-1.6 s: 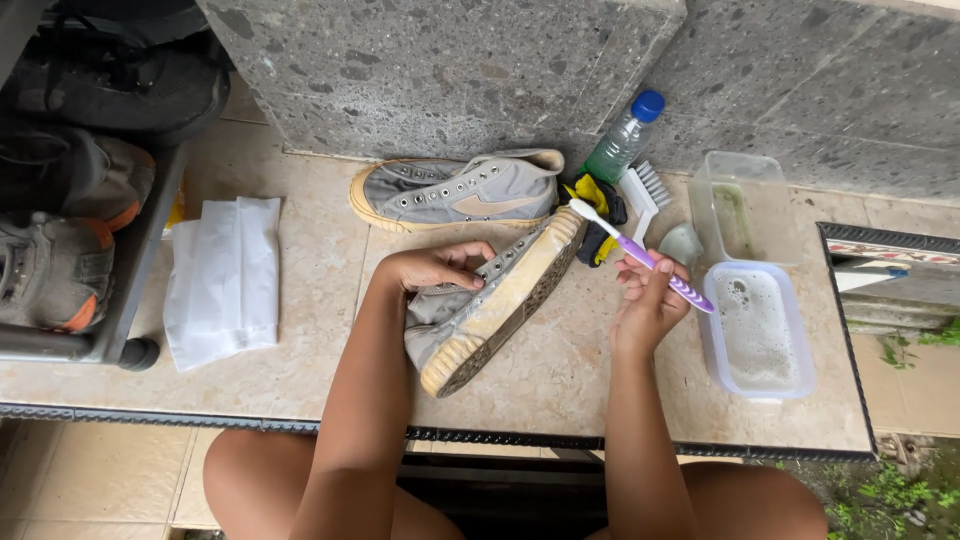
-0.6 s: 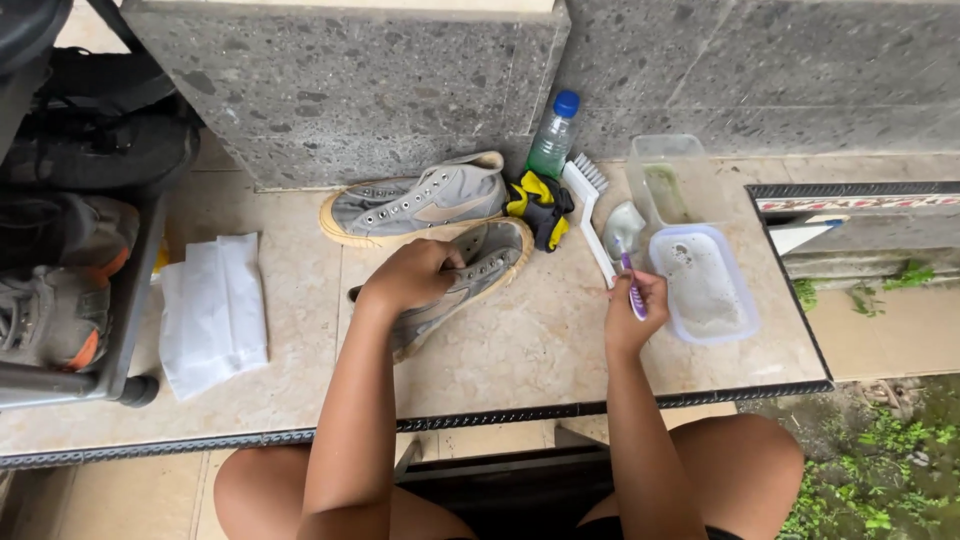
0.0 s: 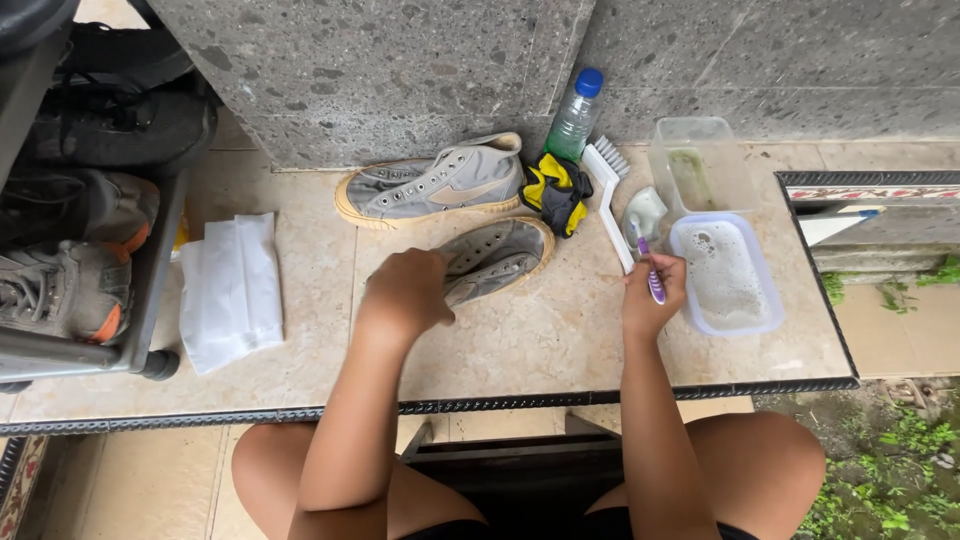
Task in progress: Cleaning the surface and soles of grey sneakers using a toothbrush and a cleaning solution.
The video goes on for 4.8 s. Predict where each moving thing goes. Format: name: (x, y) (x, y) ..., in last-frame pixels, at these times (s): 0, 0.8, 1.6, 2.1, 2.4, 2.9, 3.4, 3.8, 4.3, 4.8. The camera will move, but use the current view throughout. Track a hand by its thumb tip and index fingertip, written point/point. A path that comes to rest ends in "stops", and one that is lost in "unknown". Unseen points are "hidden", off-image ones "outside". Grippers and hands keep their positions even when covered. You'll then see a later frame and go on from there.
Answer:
grey high-top sneaker: (468, 270) (458, 276) (478, 282) (466, 269) (472, 269) (474, 268) (476, 265) (482, 268) (486, 280) (476, 266)
purple and white toothbrush: (648, 261) (670, 255) (667, 258) (626, 244) (518, 282) (503, 283) (672, 251) (627, 246) (679, 254) (516, 271)
left hand: (446, 323)/(436, 289) (429, 278)/(430, 280) (460, 285)/(462, 284) (448, 250)/(460, 248) (463, 255)/(473, 252) (462, 247)/(463, 257) (442, 264)/(456, 257) (481, 250)/(462, 266) (460, 301)/(470, 296) (422, 249)/(410, 270)
right hand: (648, 258)/(648, 258) (673, 251)/(676, 249) (670, 258)/(668, 248) (645, 251)/(643, 252) (543, 274)/(532, 271) (525, 274)/(520, 272) (688, 250)/(686, 262) (624, 242)/(626, 254) (690, 254)/(691, 269) (534, 264)/(534, 256)

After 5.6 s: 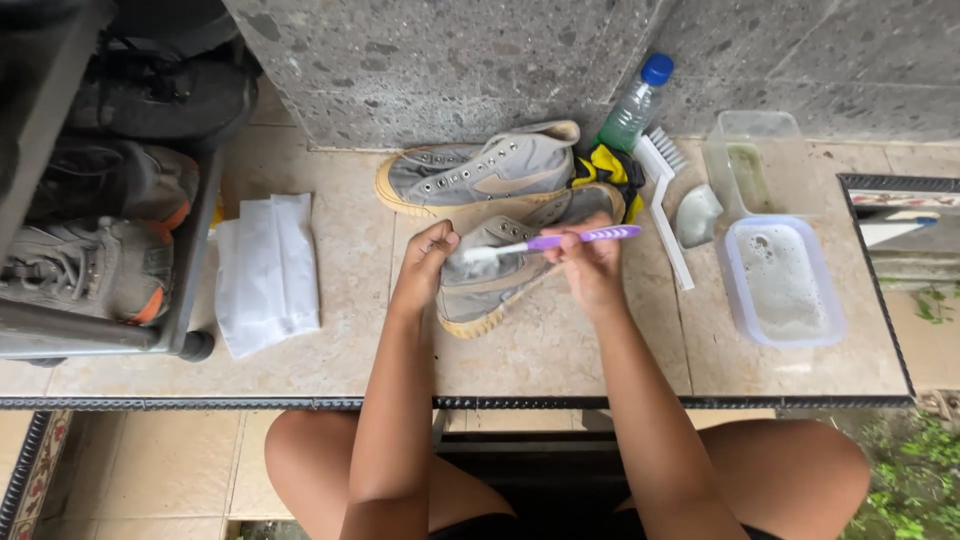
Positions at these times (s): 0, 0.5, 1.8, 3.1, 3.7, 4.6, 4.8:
purple and white toothbrush: (549, 243) (550, 244) (710, 254) (565, 280) (568, 278) (591, 279) (580, 289)
left hand: (455, 233)/(445, 253) (464, 245)/(455, 254) (442, 233)/(437, 239) (445, 237)/(442, 226) stops
right hand: (567, 236)/(575, 233) (570, 237)/(580, 235) (711, 244)/(709, 260) (571, 278)/(588, 283) (580, 280)/(594, 281) (598, 281)/(615, 284) (590, 293)/(605, 295)

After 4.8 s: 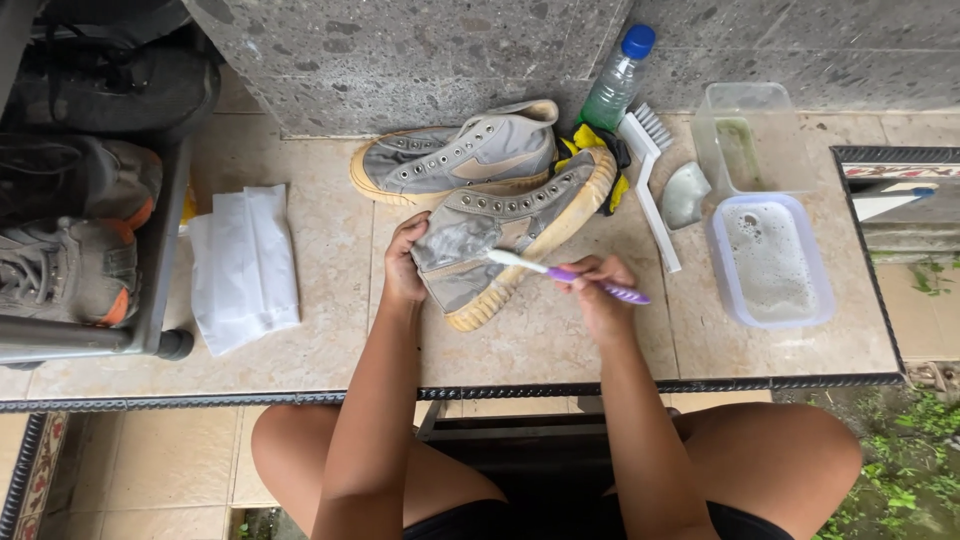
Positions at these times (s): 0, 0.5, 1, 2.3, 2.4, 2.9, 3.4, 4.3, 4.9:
grey high-top sneaker: (507, 235) (506, 238) (504, 234) (514, 242) (513, 240) (517, 241) (518, 240) (514, 245) (543, 269)
purple and white toothbrush: (566, 276) (572, 271) (578, 257) (527, 259) (531, 258) (526, 260) (511, 261) (613, 227) (659, 229)
left hand: (423, 226)/(427, 214) (420, 228)/(425, 215) (418, 226)/(421, 212) (433, 238)/(438, 228) (427, 239)/(435, 227) (426, 253)/(443, 225) (425, 254)/(445, 223) (422, 254)/(461, 202) (518, 258)/(520, 274)
right hand: (575, 279)/(591, 281) (578, 274)/(597, 276) (581, 262)/(601, 264) (538, 263)/(552, 264) (543, 260)/(555, 264) (537, 260)/(553, 263) (511, 265)/(530, 268) (647, 240)/(664, 239) (667, 261)/(662, 224)

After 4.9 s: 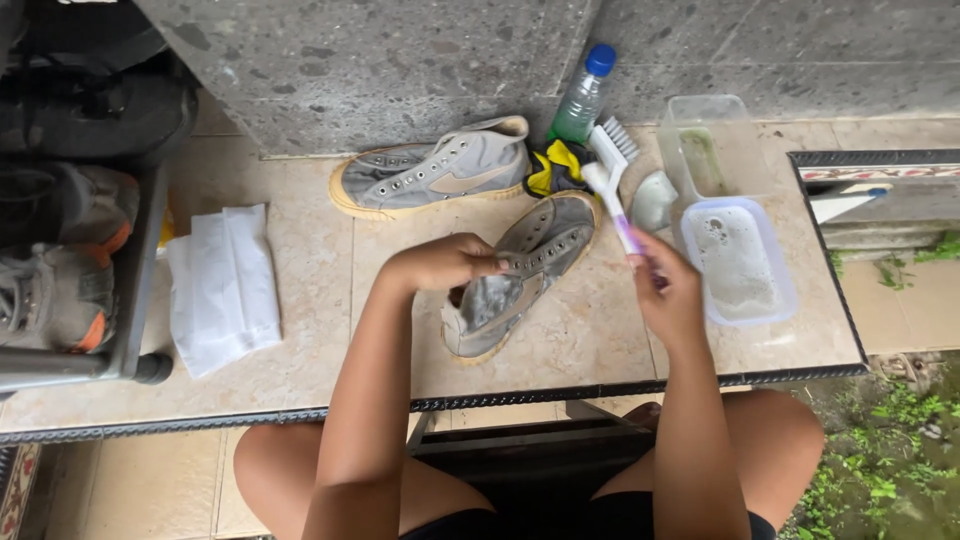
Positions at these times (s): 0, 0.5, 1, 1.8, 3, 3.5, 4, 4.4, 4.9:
grey high-top sneaker: (519, 274) (516, 265) (500, 252) (511, 256) (517, 253) (521, 257) (520, 259) (524, 265) (532, 264)
purple and white toothbrush: (627, 233) (662, 230) (619, 215) (506, 301) (511, 281) (525, 294) (529, 309) (664, 235) (654, 236)
left hand: (494, 265)/(497, 281) (469, 237)/(481, 238) (447, 219)/(454, 227) (444, 226)/(454, 240) (382, 229)/(481, 229) (382, 233)/(496, 229) (386, 238)/(497, 235) (403, 246)/(499, 244) (522, 273)/(540, 260)
right hand: (636, 263)/(630, 227) (659, 243)/(657, 226) (631, 251)/(634, 220) (535, 308)/(511, 303) (540, 297)/(519, 286) (549, 308)/(531, 300) (552, 317)/(529, 310) (664, 271)/(669, 240) (652, 255)/(651, 230)

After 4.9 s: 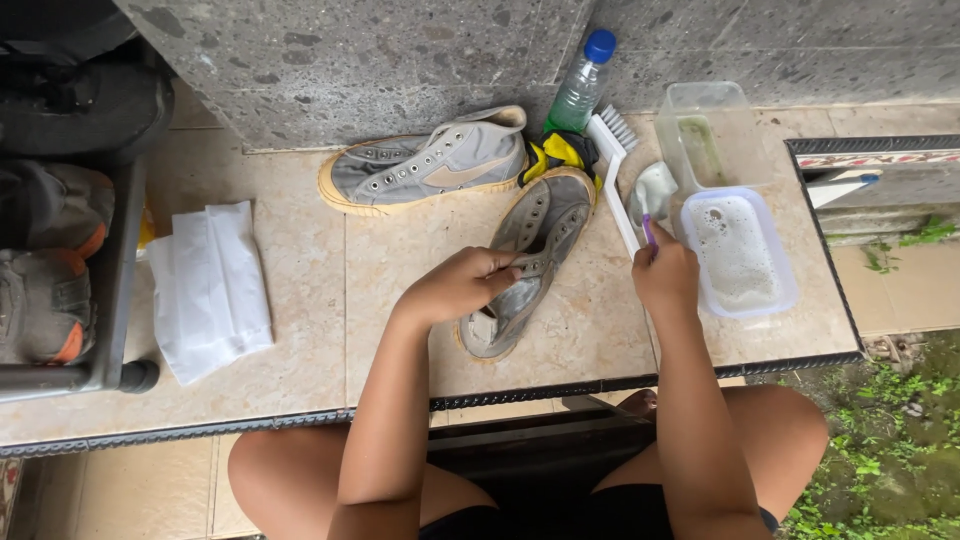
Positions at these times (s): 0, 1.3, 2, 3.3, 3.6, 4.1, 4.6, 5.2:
purple and white toothbrush: (650, 231) (540, 274) (531, 283) (550, 286) (548, 286) (666, 239) (604, 257) (547, 282)
left hand: (518, 274)/(536, 259) (468, 253)/(486, 247) (471, 257)/(492, 252) (465, 269)/(487, 254) (470, 266)/(495, 251) (463, 262)/(488, 249) (445, 255)/(468, 245) (448, 259)/(466, 244)
right hand: (648, 250)/(646, 225) (555, 286)/(541, 273) (540, 294)/(531, 282) (559, 295)/(551, 282) (558, 296)/(550, 284) (664, 261)/(668, 231) (607, 282)/(614, 256) (557, 308)/(546, 283)

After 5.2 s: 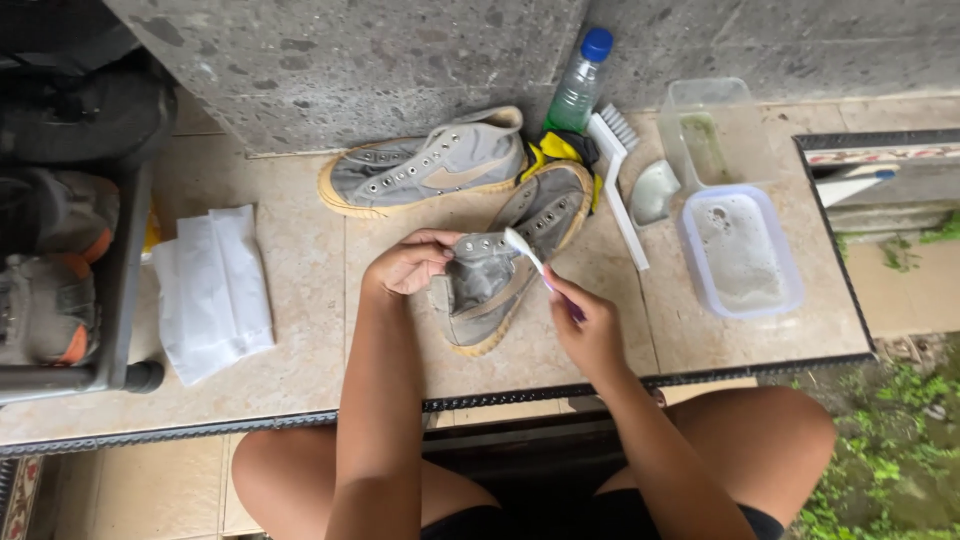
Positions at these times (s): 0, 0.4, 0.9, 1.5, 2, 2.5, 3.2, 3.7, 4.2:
purple and white toothbrush: (546, 276) (519, 278) (520, 265) (529, 260) (539, 278) (523, 273) (527, 270) (661, 219) (581, 258)
left hand: (449, 254)/(466, 239) (448, 248)/(468, 233) (451, 243)/(471, 226) (456, 246)/(477, 226) (452, 242)/(471, 224) (441, 237)/(432, 180) (443, 239)/(440, 187) (437, 238)/(438, 185) (435, 237)/(438, 185)
right hand: (556, 303)/(544, 277) (530, 301)/(516, 277) (538, 287)/(521, 265) (543, 281)/(527, 256) (555, 297)/(539, 274) (534, 294)/(521, 269) (541, 290)/(528, 274) (662, 238)/(659, 213) (589, 281)/(580, 255)

